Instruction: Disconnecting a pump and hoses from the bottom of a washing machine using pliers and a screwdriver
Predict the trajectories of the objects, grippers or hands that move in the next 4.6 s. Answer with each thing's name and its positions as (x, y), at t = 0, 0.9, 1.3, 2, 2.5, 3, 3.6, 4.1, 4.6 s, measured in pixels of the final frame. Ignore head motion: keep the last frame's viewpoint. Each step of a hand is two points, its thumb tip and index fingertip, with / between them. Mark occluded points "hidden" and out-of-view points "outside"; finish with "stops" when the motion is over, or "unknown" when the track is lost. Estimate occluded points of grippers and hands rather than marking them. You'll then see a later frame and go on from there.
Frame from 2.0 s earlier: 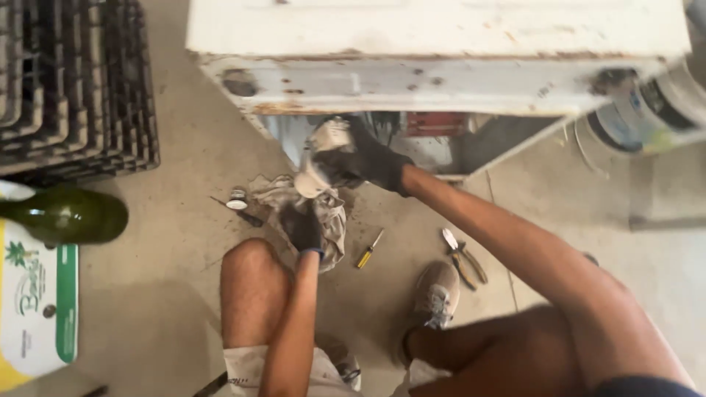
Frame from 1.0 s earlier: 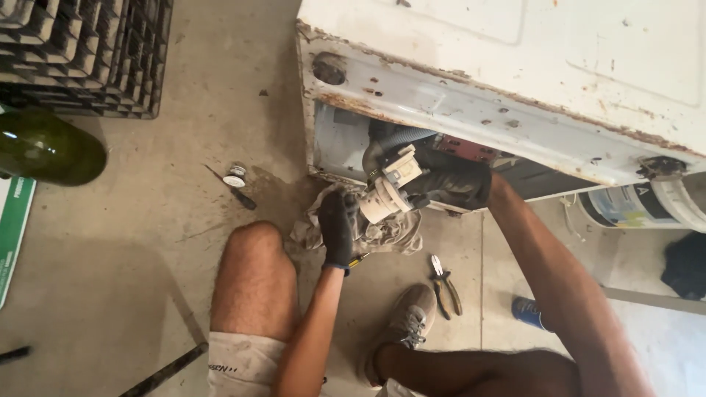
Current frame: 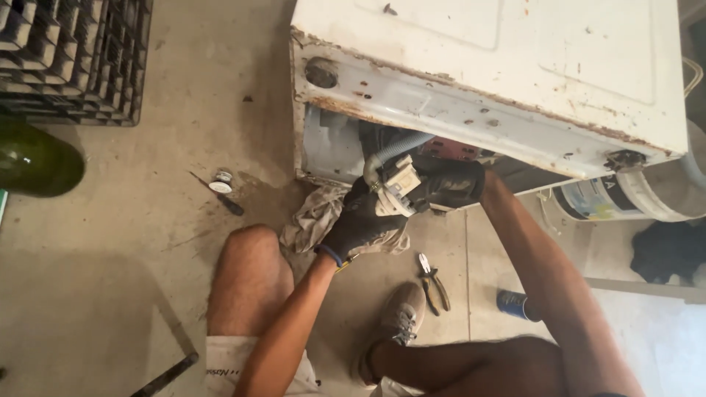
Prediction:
white and gray drain pump: (396, 187) (394, 175) (392, 175) (392, 171) (393, 169) (401, 167) (395, 168) (392, 171) (366, 158)
pliers with yellow-black handles: (430, 280) (436, 277) (434, 274) (428, 237) (407, 225) (400, 221) (398, 217) (414, 229) (441, 220)
gray corrugated hose: (392, 150) (392, 150) (392, 150) (392, 150) (392, 150) (392, 150) (392, 150) (392, 150) (365, 127)
left hand: (416, 222)/(394, 191) (404, 213)/(384, 179) (406, 214)/(383, 178) (403, 212)/(380, 176) (397, 208)/(383, 193) (388, 212)/(388, 199) (387, 198)/(381, 195) (411, 213)/(387, 183) (380, 208)/(345, 155)
right hand: (420, 195)/(408, 185) (450, 265)/(453, 264) (451, 271)/(450, 275) (456, 277)/(413, 267) (450, 249)/(394, 245) (443, 231)/(380, 230) (439, 249)/(394, 227) (417, 259)/(401, 249) (458, 268)/(427, 237)

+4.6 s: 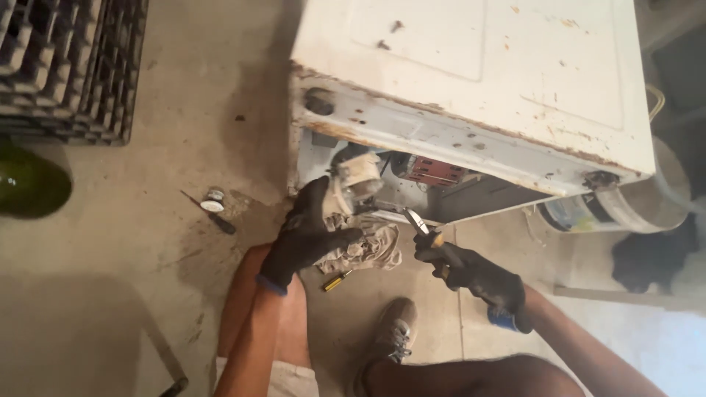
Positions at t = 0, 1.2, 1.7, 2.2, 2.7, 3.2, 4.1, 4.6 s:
white and gray drain pump: (353, 182) (314, 181) (306, 183) (307, 191) (306, 193) (306, 193) (308, 196) (315, 181)
pliers with yellow-black handles: (429, 237) (374, 230) (367, 227) (359, 220) (355, 222) (354, 227) (373, 239) (391, 280)
left hand: (370, 230)/(332, 180) (326, 209)/(311, 176) (317, 212)/(296, 170) (318, 219)/(297, 177) (309, 218)/(288, 177) (311, 216)/(292, 179) (312, 214)/(300, 188) (326, 202)/(305, 168)
right hand: (450, 282)/(418, 254) (398, 263)/(365, 246) (404, 239)/(374, 245) (396, 230)/(368, 233) (390, 227)/(343, 233) (382, 231)/(344, 247) (388, 254)/(367, 253) (396, 298)/(382, 273)

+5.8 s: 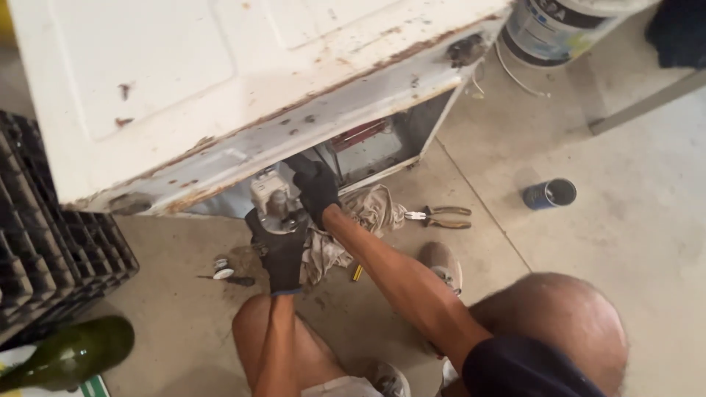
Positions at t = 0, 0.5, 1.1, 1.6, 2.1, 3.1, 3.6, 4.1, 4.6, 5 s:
white and gray drain pump: (275, 201) (281, 209) (273, 210) (262, 213) (257, 217) (253, 216) (253, 213) (244, 194) stops
black rubber hose: (300, 169) (299, 175) (306, 188) (299, 194) (295, 195) (292, 189) (295, 187) (291, 185) (295, 177) (287, 179)
left hand: (303, 212)/(261, 205) (309, 227)/(263, 209) (302, 223)/(259, 208) (287, 229)/(253, 208) (271, 226)/(247, 211) (278, 225)/(239, 215) (282, 230)/(235, 222) (301, 225)/(293, 216) (286, 214)/(276, 218) (298, 220)/(288, 224)
right hand: (296, 173)/(305, 169) (301, 190)/(301, 196) (298, 196)/(292, 196) (306, 196)/(300, 190) (298, 207)/(292, 204) (284, 187)/(288, 192) (287, 183)/(289, 188) (282, 184)/(289, 191) (286, 186)/(299, 190) (277, 188)/(292, 188)

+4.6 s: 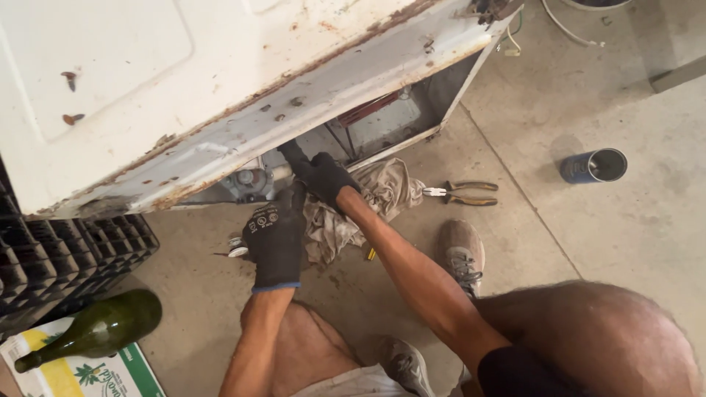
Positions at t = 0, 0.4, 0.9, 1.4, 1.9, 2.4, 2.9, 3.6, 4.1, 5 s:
black rubber hose: (298, 162) (292, 162) (295, 167) (295, 164) (297, 177) (298, 179) (298, 177) (294, 177) (298, 168) (298, 194)
dark scrap of debris: hidden hidden hidden hidden (290, 223) (284, 228) (268, 234) (184, 247) stops
left hand: (294, 199)/(284, 203) (308, 203)/(298, 207) (291, 205)/(287, 212) (296, 204)/(293, 202) (299, 234)/(283, 227) (278, 237)/(284, 233) (257, 240)/(266, 242) (250, 270)/(222, 268) (293, 210)/(288, 201) (287, 223)/(285, 219)
right hand: (294, 167)/(309, 169) (284, 169)/(302, 167) (292, 167)/(309, 169) (292, 167)/(307, 169) (290, 168)/(299, 174) (289, 166)/(295, 175) (291, 168)/(291, 180) (289, 165)/(293, 182) (299, 162)/(313, 167) (283, 170)/(294, 176)

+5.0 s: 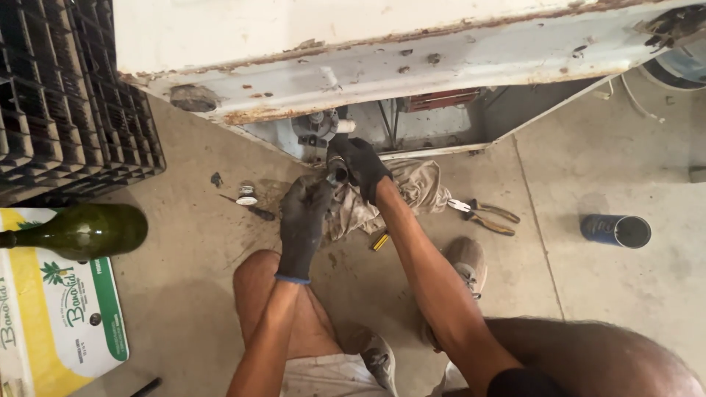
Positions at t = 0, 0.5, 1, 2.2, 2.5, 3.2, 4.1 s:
black rubber hose: (336, 163) (345, 157) (338, 156) (348, 154) (343, 151) (355, 163) (369, 164)
dark strip of debris: (331, 180) (311, 202) (217, 162) stops
left hand: (331, 186)/(329, 181) (303, 209)/(297, 205) (231, 211)/(198, 198) (335, 160)/(335, 170) (340, 176)/(329, 174) (366, 182)/(354, 156) (393, 169)/(376, 157)
right hand: (332, 134)/(336, 144) (335, 135)/(338, 149) (336, 135)/(331, 151) (346, 140)/(353, 146) (349, 136)/(346, 144) (347, 149)/(340, 158) (385, 254)/(383, 231)

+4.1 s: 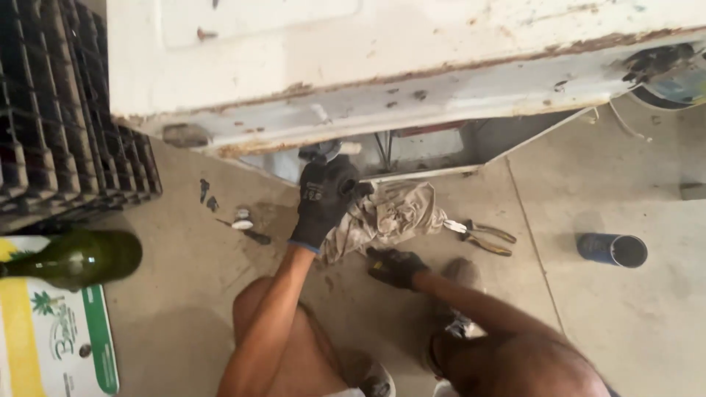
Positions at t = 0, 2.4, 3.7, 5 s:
small yellow screwdriver: (377, 265) (352, 206) (357, 193) (378, 192)
black rubber hose: (349, 185) (310, 181) (314, 177) (316, 184)
left hand: (372, 189)/(355, 178) (309, 181)/(313, 159) (331, 188)/(321, 155) (338, 194)/(331, 180)
right hand: (374, 270)/(370, 247) (346, 217)/(351, 204) (346, 198)/(347, 192) (369, 204)/(369, 193)

